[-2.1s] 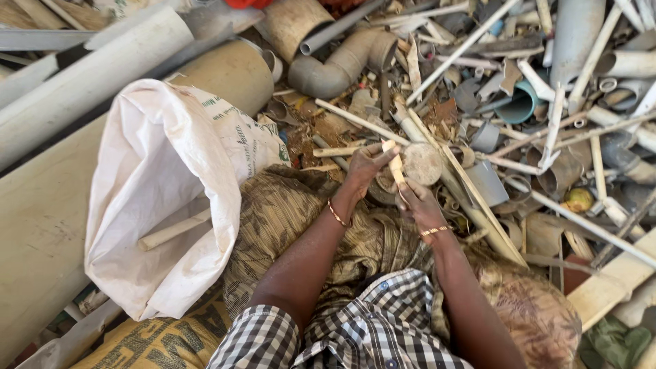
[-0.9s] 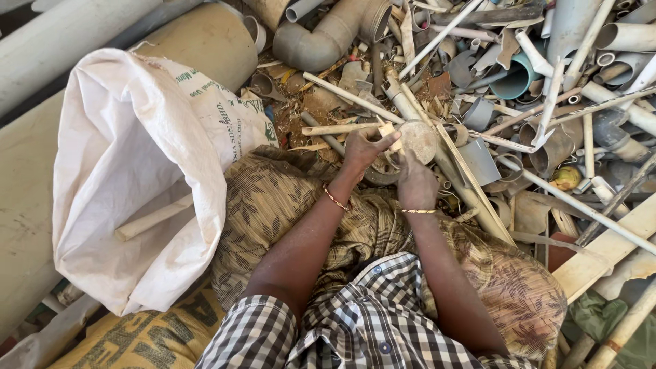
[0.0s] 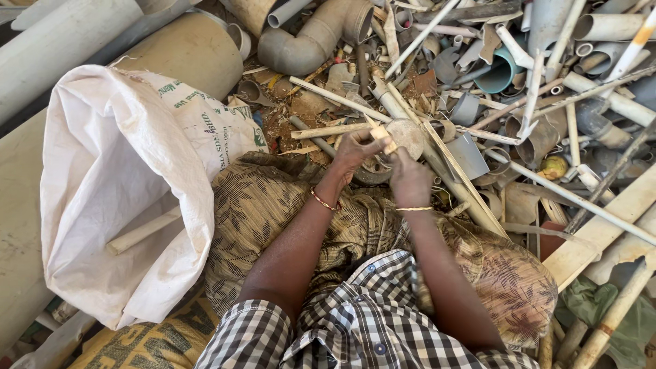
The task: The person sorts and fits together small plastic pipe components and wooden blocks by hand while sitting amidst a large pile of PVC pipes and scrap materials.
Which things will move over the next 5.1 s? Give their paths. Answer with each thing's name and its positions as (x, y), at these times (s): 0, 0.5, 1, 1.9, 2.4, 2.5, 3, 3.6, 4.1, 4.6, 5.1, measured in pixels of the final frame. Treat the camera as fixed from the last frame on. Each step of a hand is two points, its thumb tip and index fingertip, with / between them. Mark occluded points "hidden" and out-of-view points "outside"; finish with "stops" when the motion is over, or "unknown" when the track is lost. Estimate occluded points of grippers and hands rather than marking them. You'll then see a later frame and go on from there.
short cream pipe fitting: (381, 136) (367, 128) (371, 135) (374, 137) (360, 125) (358, 131) (363, 132) (380, 137) stops
left hand: (388, 143)/(385, 137) (372, 125)/(371, 134) (376, 134)/(373, 134) (381, 147)/(381, 125) (358, 126)/(351, 115) (354, 125)/(355, 122) (358, 127)/(358, 129) (383, 139)/(378, 139) (382, 137)/(377, 136) (381, 138)/(377, 137) (386, 141)/(377, 141)
right hand: (389, 156)/(390, 163) (382, 163)/(384, 162) (387, 162)/(389, 161) (397, 168)/(389, 163) (401, 167)/(394, 163) (408, 165)/(403, 160) (400, 171)/(397, 167) (398, 167)/(395, 160) stops

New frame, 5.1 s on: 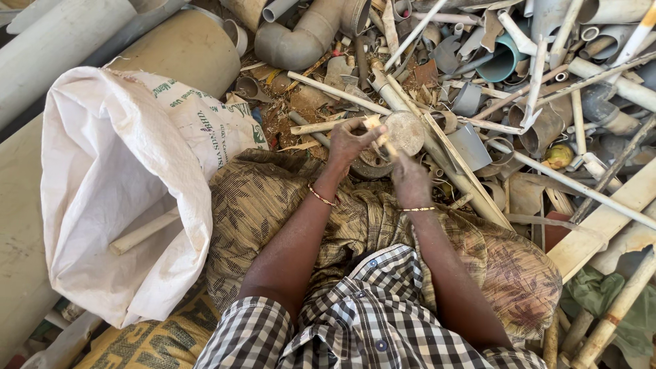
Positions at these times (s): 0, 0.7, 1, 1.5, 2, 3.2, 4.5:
short cream pipe fitting: (375, 128) (379, 132) (374, 130) (380, 129) (376, 129) (368, 126) (351, 133)
flat pointed cream stick: (390, 150) (386, 159) (381, 158) (391, 152) (392, 151) (431, 127) (372, 151)
left hand: (383, 131)/(374, 131) (383, 133)/(383, 126) (381, 132)/(375, 128) (381, 128)/(378, 124) (377, 125)/(372, 127) (364, 132)/(363, 122) (350, 121)/(347, 132)
right hand: (391, 158)/(390, 161) (391, 165)/(387, 179) (387, 164)/(382, 176) (391, 163)/(384, 172) (391, 158)/(386, 173) (438, 150)/(433, 147) (384, 167)/(381, 155)

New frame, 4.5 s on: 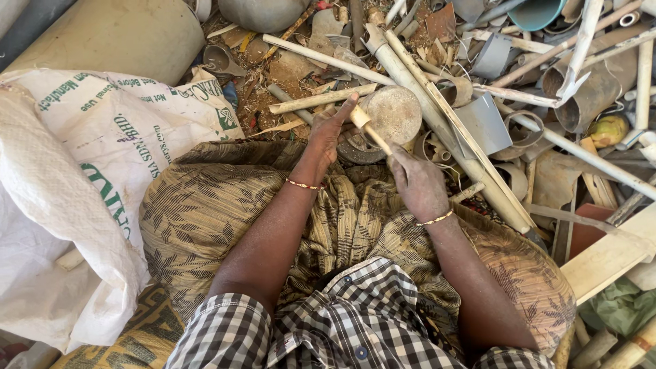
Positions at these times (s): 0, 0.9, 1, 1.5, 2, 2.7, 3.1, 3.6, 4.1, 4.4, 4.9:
short cream pipe fitting: (357, 114) (365, 128) (365, 129) (369, 132) (368, 131) (353, 112) (358, 114) (370, 123) (356, 106) (352, 109) (355, 96)
left hand: (353, 100)/(353, 112) (368, 114)/(359, 123) (369, 113)/(360, 123) (372, 116)/(366, 126) (372, 113)/(360, 125) (351, 93)/(336, 108) (355, 98)/(355, 109) (366, 107)/(363, 116) (353, 94)/(353, 104) (351, 91)/(349, 102) (358, 100)/(358, 102)
right hand: (392, 161)/(389, 145) (391, 177)/(386, 151) (394, 180)/(388, 155) (394, 180)/(386, 152) (394, 180)/(388, 152) (404, 165)/(399, 153) (393, 165)/(394, 154) (385, 159)/(386, 151) (386, 157)/(386, 138) (379, 155)/(377, 145) (385, 149)/(380, 150)

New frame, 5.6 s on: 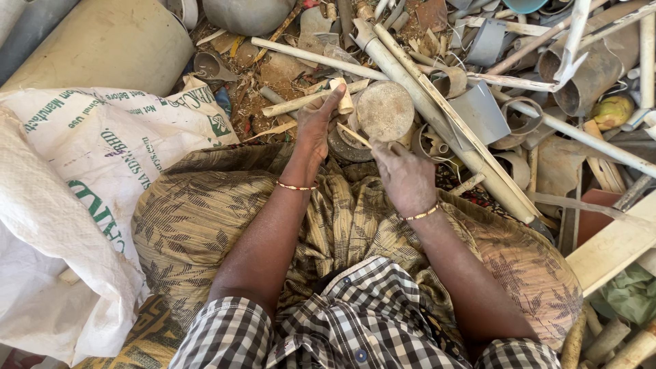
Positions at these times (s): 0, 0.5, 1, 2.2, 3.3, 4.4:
short cream pipe fitting: (341, 95) (351, 86) (379, 125) (30, 249) hidden hidden
flat pointed cream stick: (357, 136) (419, 100) (422, 96) (451, 115) (490, 107) (478, 111)
left hand: (341, 91)/(341, 98) (357, 94)/(352, 87) (371, 132)/(374, 121) (25, 245)/(8, 238) (323, 95)/(321, 97) (317, 91)/(321, 96)
right hand: (376, 157)/(372, 145) (427, 123)/(427, 109) (432, 120)/(432, 111) (453, 133)/(459, 127) (485, 132)/(476, 133) (476, 135)/(469, 133)

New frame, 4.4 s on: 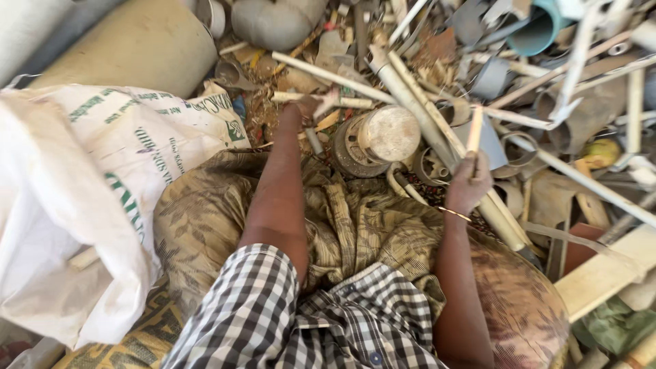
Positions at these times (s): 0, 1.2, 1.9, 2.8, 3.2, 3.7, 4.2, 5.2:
flat pointed cream stick: (475, 131) (428, 161) (527, 156) (412, 206) (394, 167) (404, 146) (390, 153) (397, 149)
short white pipe piece: (326, 104) (386, 175) (373, 161) (365, 175) (374, 122) (382, 109) (373, 119) (377, 121)
left hand: (323, 102)/(325, 107) (385, 188)/(376, 164) (369, 161)/(376, 144) (359, 162)/(369, 154) (367, 137)/(391, 113) (395, 118)/(385, 109) (387, 123)/(381, 114) (388, 124)/(382, 117)
right hand: (472, 153)/(466, 151) (404, 177)/(404, 175) (503, 174)/(526, 172) (422, 228)/(419, 201) (401, 184)/(395, 183) (404, 165)/(402, 162) (388, 165)/(384, 171) (399, 164)/(401, 163)

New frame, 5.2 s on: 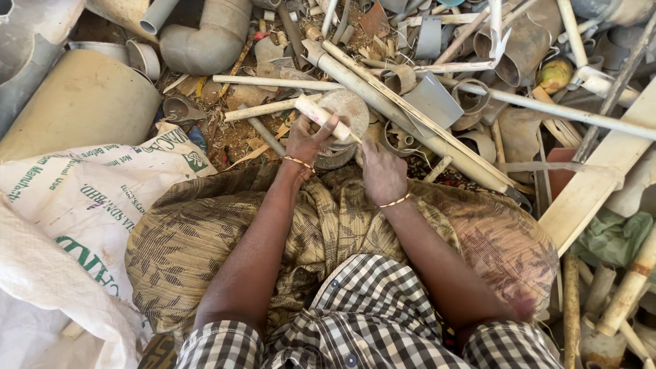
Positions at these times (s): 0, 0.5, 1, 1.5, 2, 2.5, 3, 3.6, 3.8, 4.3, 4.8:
flat pointed cream stick: (357, 138) (382, 111) (371, 119) (371, 128) (355, 137) (345, 152) (359, 147) (347, 160) stops
short white pipe piece: (322, 118) (316, 118) (330, 131) (308, 112) (306, 109) (315, 118) (330, 123) (324, 129) stops
left hand: (336, 118)/(331, 113) (334, 123)/(322, 109) (326, 134)/(332, 114) (319, 117)/(307, 110) (299, 103)/(304, 102) (312, 107)/(298, 94) (324, 117)/(320, 109) (324, 117)/(318, 113) (326, 118)/(320, 115) (328, 123)/(326, 113) (328, 120)/(327, 116)
right hand: (362, 152)/(365, 152) (388, 136)/(390, 139) (379, 143)/(378, 144) (384, 148)/(378, 141) (374, 153)/(371, 140) (355, 162)/(351, 153) (357, 158)/(358, 157) (351, 159)/(348, 167) stops

